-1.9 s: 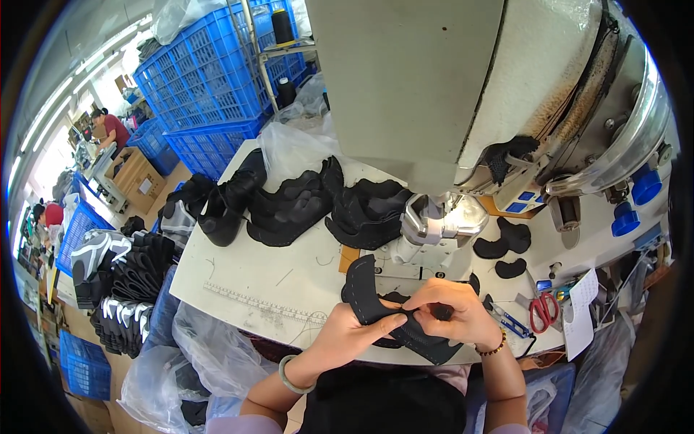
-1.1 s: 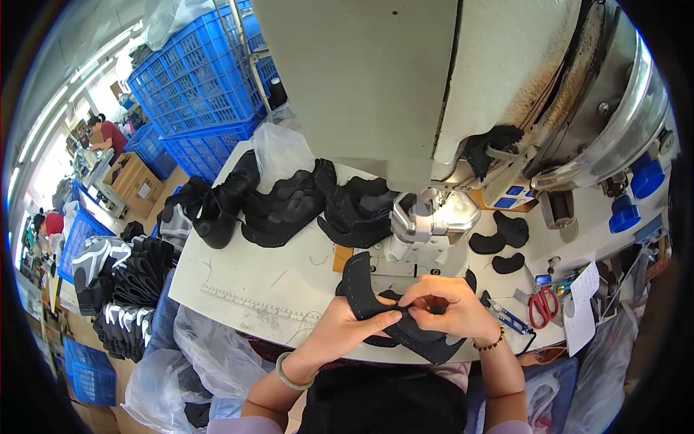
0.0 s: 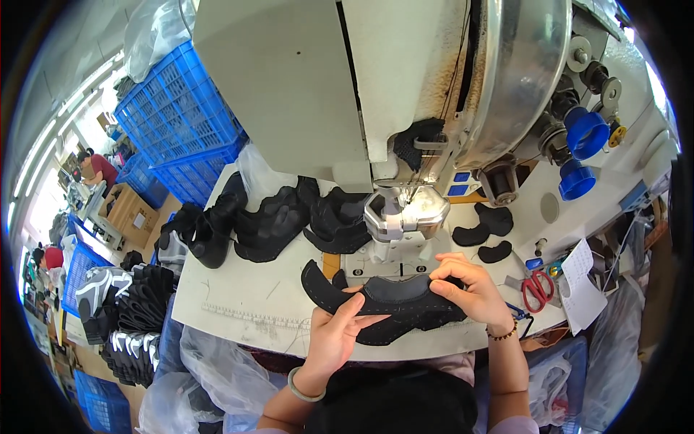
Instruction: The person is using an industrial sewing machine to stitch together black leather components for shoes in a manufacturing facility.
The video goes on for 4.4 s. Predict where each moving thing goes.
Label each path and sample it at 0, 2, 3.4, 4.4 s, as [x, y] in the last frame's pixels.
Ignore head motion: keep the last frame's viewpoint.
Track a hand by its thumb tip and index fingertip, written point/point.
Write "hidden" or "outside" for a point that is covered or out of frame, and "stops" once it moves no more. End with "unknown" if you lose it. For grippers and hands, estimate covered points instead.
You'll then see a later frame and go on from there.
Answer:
black curved shoe panel with stitched-on tab: [390, 299] [390, 294] [403, 288] [405, 291]
left hand: [354, 299]/[369, 284] [362, 293]/[367, 286] [377, 289]/[380, 284] [380, 291]/[386, 292]
right hand: [431, 290]/[432, 284] [435, 283]/[442, 270] [405, 304]/[397, 307] [412, 307]/[405, 305]

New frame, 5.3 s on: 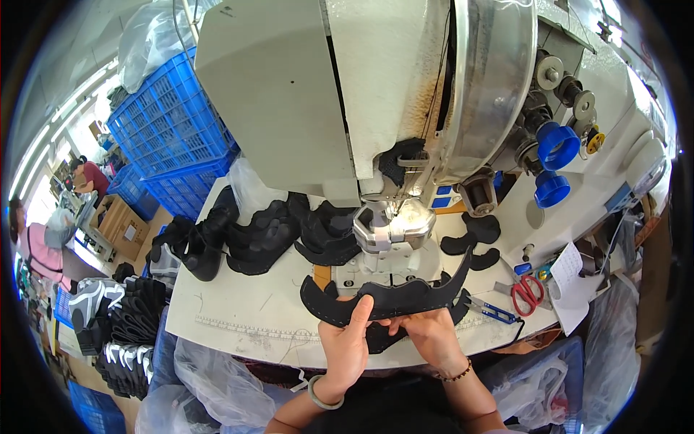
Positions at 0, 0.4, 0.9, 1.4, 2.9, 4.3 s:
black curved shoe panel with stitched-on tab: [390, 301] [386, 302] [381, 304] [370, 301] [325, 245] [325, 245]
black curved shoe panel: [382, 337] [382, 337] [382, 337] [382, 337] [382, 337] [406, 304]
small black crescent tab: [485, 260] [485, 260] [485, 260] [485, 260] [474, 259] [420, 287]
left hand: [366, 300]/[368, 300] [357, 300]/[360, 291] [357, 299]/[359, 286] [324, 292]/[318, 280] [357, 302]/[353, 288] [388, 312]/[386, 288]
right hand: [404, 318]/[398, 303] [424, 293]/[421, 284] [413, 293]/[410, 284] [406, 295]/[399, 284] [476, 271]/[478, 257] [423, 301]/[436, 260]

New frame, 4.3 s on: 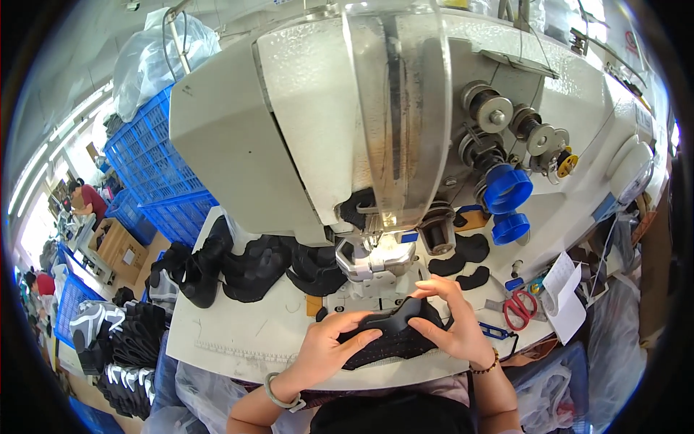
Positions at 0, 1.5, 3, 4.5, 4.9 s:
black curved shoe panel: [388, 331] [373, 326] [374, 329] [361, 319] [363, 297]
small black crescent tab: [399, 316] [375, 318] [375, 319] [364, 309] [371, 284]
left hand: [377, 336]/[375, 314] [364, 335]/[362, 309] [355, 333]/[351, 312] [349, 319]/[350, 302] [358, 293]/[357, 284]
right hand: [412, 325]/[422, 285] [397, 327]/[402, 304] [393, 326]/[397, 299] [393, 312]/[405, 285] [399, 290]/[402, 271]

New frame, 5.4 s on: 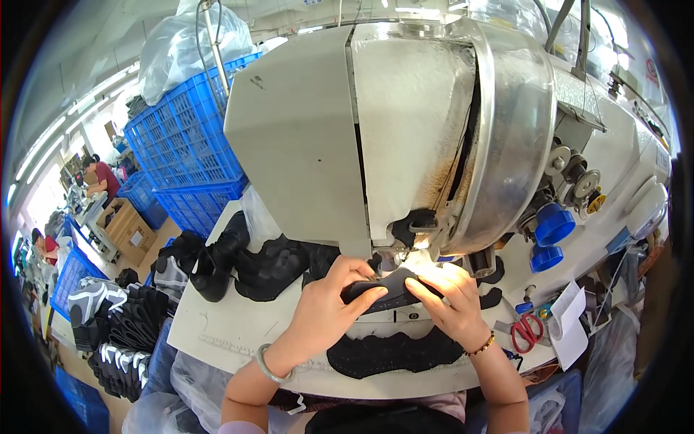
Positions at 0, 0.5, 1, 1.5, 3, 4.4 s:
left hand: [381, 292]/[372, 280] [378, 308]/[378, 293] [372, 304]/[372, 292] [370, 304]/[368, 293] [377, 295]/[365, 267] [388, 302]/[392, 278]

